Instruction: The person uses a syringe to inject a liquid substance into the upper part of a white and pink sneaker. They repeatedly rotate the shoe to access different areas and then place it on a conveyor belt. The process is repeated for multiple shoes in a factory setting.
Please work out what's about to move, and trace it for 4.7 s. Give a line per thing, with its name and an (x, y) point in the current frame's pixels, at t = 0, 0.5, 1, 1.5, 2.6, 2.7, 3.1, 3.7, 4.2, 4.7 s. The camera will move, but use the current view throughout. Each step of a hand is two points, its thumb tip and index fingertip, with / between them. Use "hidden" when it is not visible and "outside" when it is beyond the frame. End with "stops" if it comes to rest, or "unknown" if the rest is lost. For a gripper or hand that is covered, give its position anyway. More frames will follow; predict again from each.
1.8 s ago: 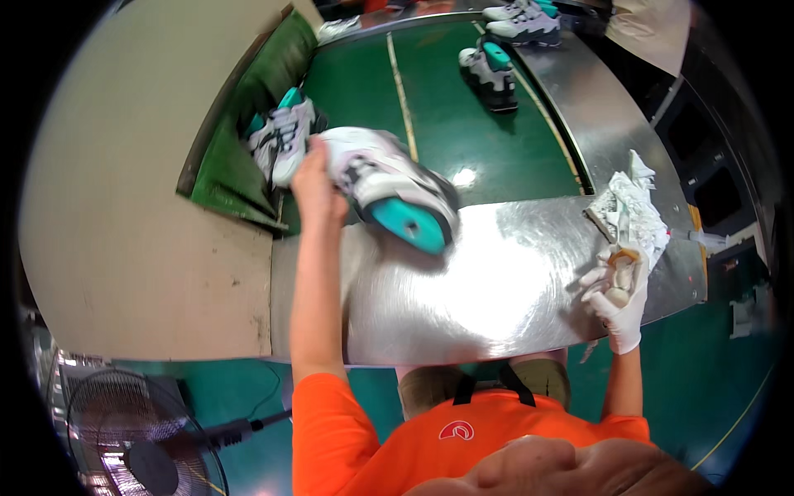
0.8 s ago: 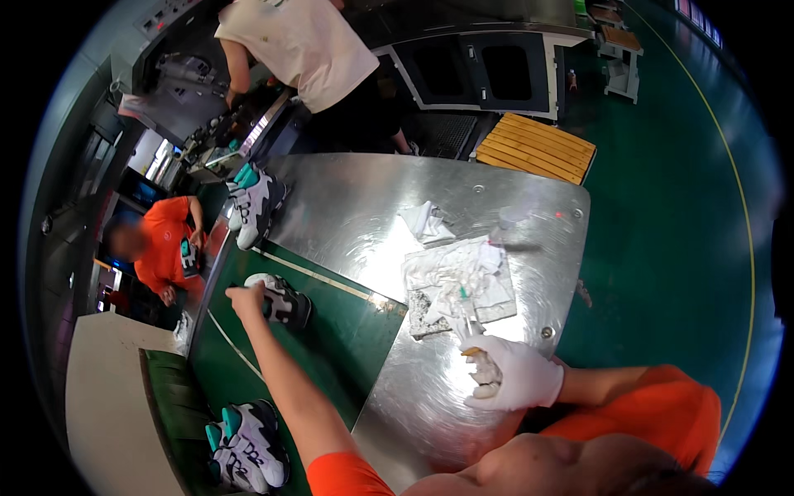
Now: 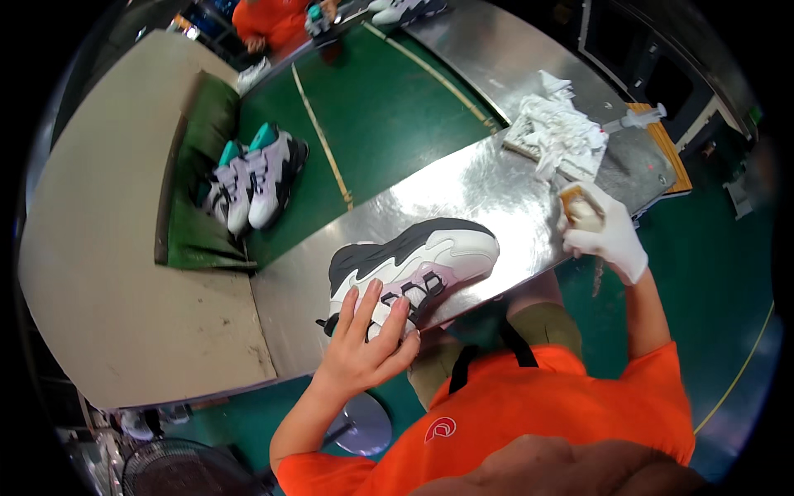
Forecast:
white and pink sneaker: (412, 272) (415, 288) (415, 288) (410, 292) (417, 286) (415, 286) (418, 275) (420, 238) (417, 222) (409, 243)
syringe with green tip: (574, 202) (519, 247) (546, 246) (552, 255) (559, 271) (553, 273) (540, 283) (515, 263) (508, 273) (528, 246)
left hand: (401, 331)/(405, 328) (410, 342)/(417, 341) (410, 349)/(422, 346) (417, 356)/(426, 351) (420, 351)/(431, 347) (421, 351)/(431, 347) (410, 341)/(422, 332) (385, 285)/(387, 251) (400, 192)/(413, 175) (468, 209)/(468, 194)
right hand: (570, 232)/(560, 196) (618, 264)/(519, 244) (622, 262)/(550, 230) (629, 285)/(549, 252) (624, 321)/(551, 269) (612, 338)/(548, 273) (560, 381)/(534, 287) (526, 353)/(505, 272) (516, 350)/(501, 277) (566, 331)/(529, 253)

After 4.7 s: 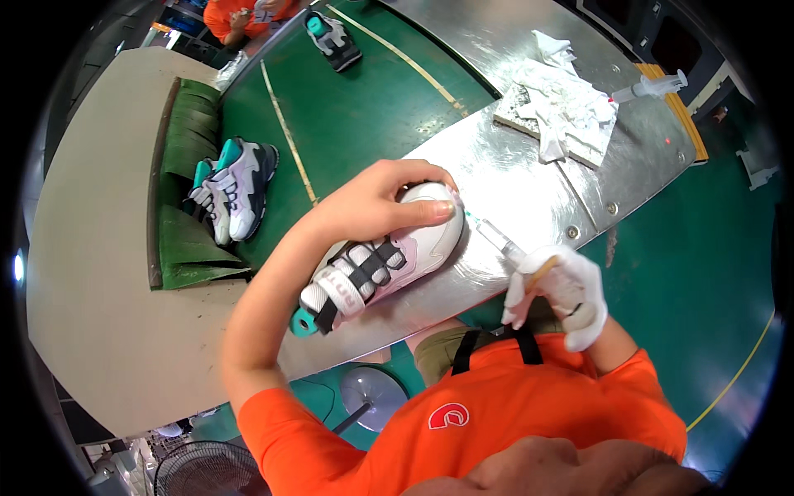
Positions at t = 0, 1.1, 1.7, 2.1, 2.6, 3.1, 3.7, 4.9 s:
white and pink sneaker: (382, 258) (337, 271) (356, 264) (363, 262) (392, 248) (520, 281) (450, 236) (440, 279)
syringe with green tip: (519, 258) (357, 216) (416, 224) (441, 223) (538, 68) outside (601, 93) (610, 235)
left hand: (445, 214)/(448, 191) (256, 234)/(269, 208) (267, 231)/(291, 218) (270, 229)/(295, 215) (387, 177)/(300, 144) (536, 188)/(421, 98) (480, 162)/(436, 99) (501, 263)/(503, 225)
right hand: (560, 360)/(521, 265) (426, 264)/(364, 203) (453, 243)/(424, 217) (492, 241)/(450, 208) (534, 122)/(522, 48) (463, 51)/outside (556, 146)/(579, 65) (616, 286)/(598, 223)

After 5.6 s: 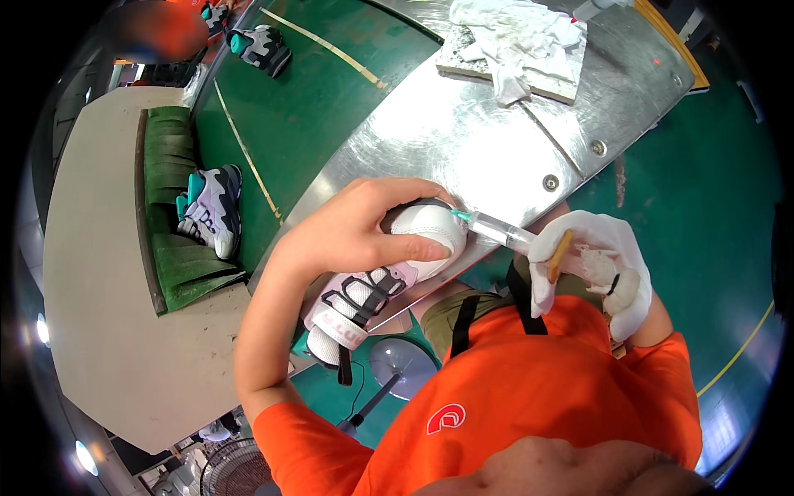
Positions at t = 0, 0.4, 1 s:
syringe with green tip: (533, 244) (538, 245) (493, 182)
left hand: (436, 257)/(445, 210) (441, 253)/(449, 209) (442, 244)/(450, 192)
right hand: (595, 341)/(527, 249) (601, 346)/(534, 251) (492, 277)/(483, 182)

